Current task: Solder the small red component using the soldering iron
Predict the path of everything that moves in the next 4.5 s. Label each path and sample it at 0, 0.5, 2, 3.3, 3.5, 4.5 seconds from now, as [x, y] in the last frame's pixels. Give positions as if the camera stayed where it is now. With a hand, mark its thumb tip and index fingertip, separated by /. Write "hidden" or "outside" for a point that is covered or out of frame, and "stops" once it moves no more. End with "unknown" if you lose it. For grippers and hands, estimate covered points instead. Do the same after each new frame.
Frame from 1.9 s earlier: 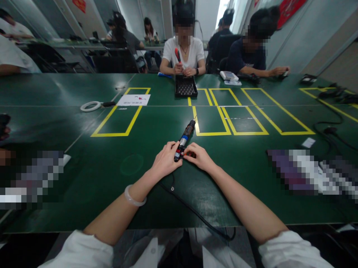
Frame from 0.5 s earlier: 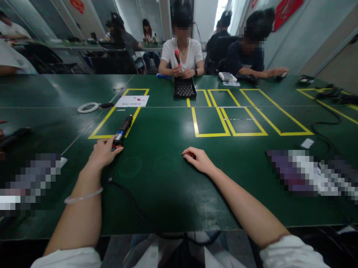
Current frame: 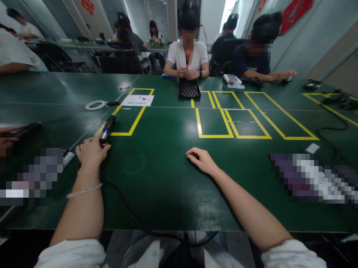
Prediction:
small red component: [105, 144] hidden [182, 157] [184, 157] stops

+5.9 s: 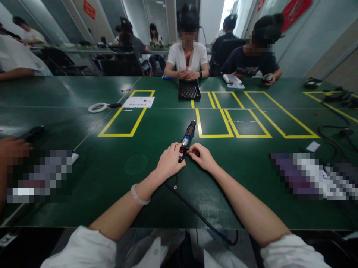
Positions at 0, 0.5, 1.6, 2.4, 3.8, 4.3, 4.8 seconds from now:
black and blue corded electric tool: [187, 139] [187, 140] [185, 139] [121, 130] [107, 130] [105, 133] [105, 133]
small red component: [189, 153] [186, 153] [186, 152] [117, 144] [99, 137] [181, 152] [185, 156]
left hand: [183, 160]/[183, 146] [183, 159]/[183, 145] [186, 155]/[182, 142] [122, 143]/[114, 137] [106, 138]/[102, 135] [182, 155]/[183, 144] [184, 163]/[185, 155]

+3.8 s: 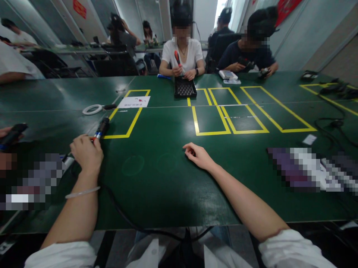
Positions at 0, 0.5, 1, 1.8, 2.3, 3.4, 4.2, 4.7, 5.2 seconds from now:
black and blue corded electric tool: [100, 132] [97, 135] [97, 135] [97, 135] [97, 135] [97, 135] [106, 135] [161, 135] [181, 139]
small red component: [92, 139] [177, 151] [181, 155] [181, 155] [181, 155] [183, 153] [182, 154] [183, 152] [186, 153]
left hand: [100, 140]/[95, 138] [178, 154]/[179, 142] [180, 162]/[181, 154] [182, 158]/[181, 155] [180, 157]/[180, 155] [134, 136]/[130, 131] [120, 145]/[107, 141] [165, 152]/[159, 141] [182, 158]/[179, 146]

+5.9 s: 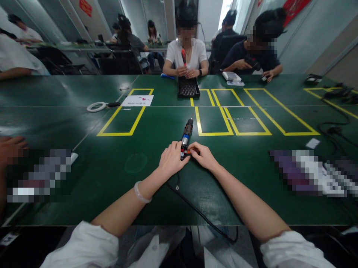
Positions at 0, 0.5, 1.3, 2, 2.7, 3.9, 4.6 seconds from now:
black and blue corded electric tool: [186, 138] [185, 137] [133, 134] [108, 134] stops
small red component: [188, 153] [185, 151] [131, 146] [106, 147] hidden [183, 155] [185, 155]
left hand: [188, 156]/[182, 144] [186, 153]/[182, 140] [134, 145]/[128, 136] [109, 147]/[101, 145] unknown
right hand: [192, 152]/[188, 151] [191, 153]/[187, 149] [191, 153]/[187, 150] [191, 153]/[187, 150] [190, 154]/[186, 151] [185, 156]/[185, 153] [186, 157]/[185, 154]

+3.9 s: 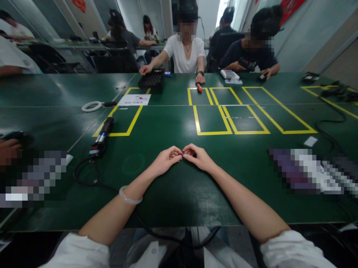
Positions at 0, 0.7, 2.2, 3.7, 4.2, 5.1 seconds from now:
black and blue corded electric tool: [102, 137] [102, 137] [104, 136] [185, 140] [184, 140] [152, 134]
small red component: [182, 156] [183, 155] [183, 153] [183, 157] [185, 156] [146, 148]
left hand: [183, 157]/[182, 156] [182, 157]/[182, 155] [110, 149]/[100, 145] [185, 159]/[180, 145] [187, 158]/[180, 145] [150, 147]/[144, 137]

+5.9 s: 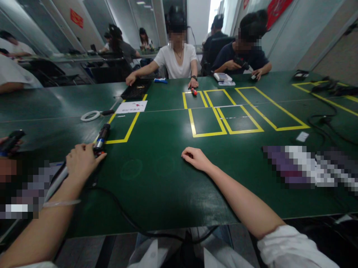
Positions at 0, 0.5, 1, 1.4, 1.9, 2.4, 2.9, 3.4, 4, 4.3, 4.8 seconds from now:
small red component: [102, 153] [139, 156] [179, 160] stops
left hand: [104, 152]/[93, 145] [116, 147]/[110, 148] [180, 159]/[182, 148] [176, 153]/[180, 149] [180, 158]/[180, 160] [179, 158]/[179, 158] [179, 160]/[178, 158] [178, 160]/[178, 157] [179, 160]/[178, 160] stops
right hand: [184, 156]/[183, 159] [184, 156]/[182, 159] [180, 163]/[176, 156] [180, 161]/[178, 159] stops

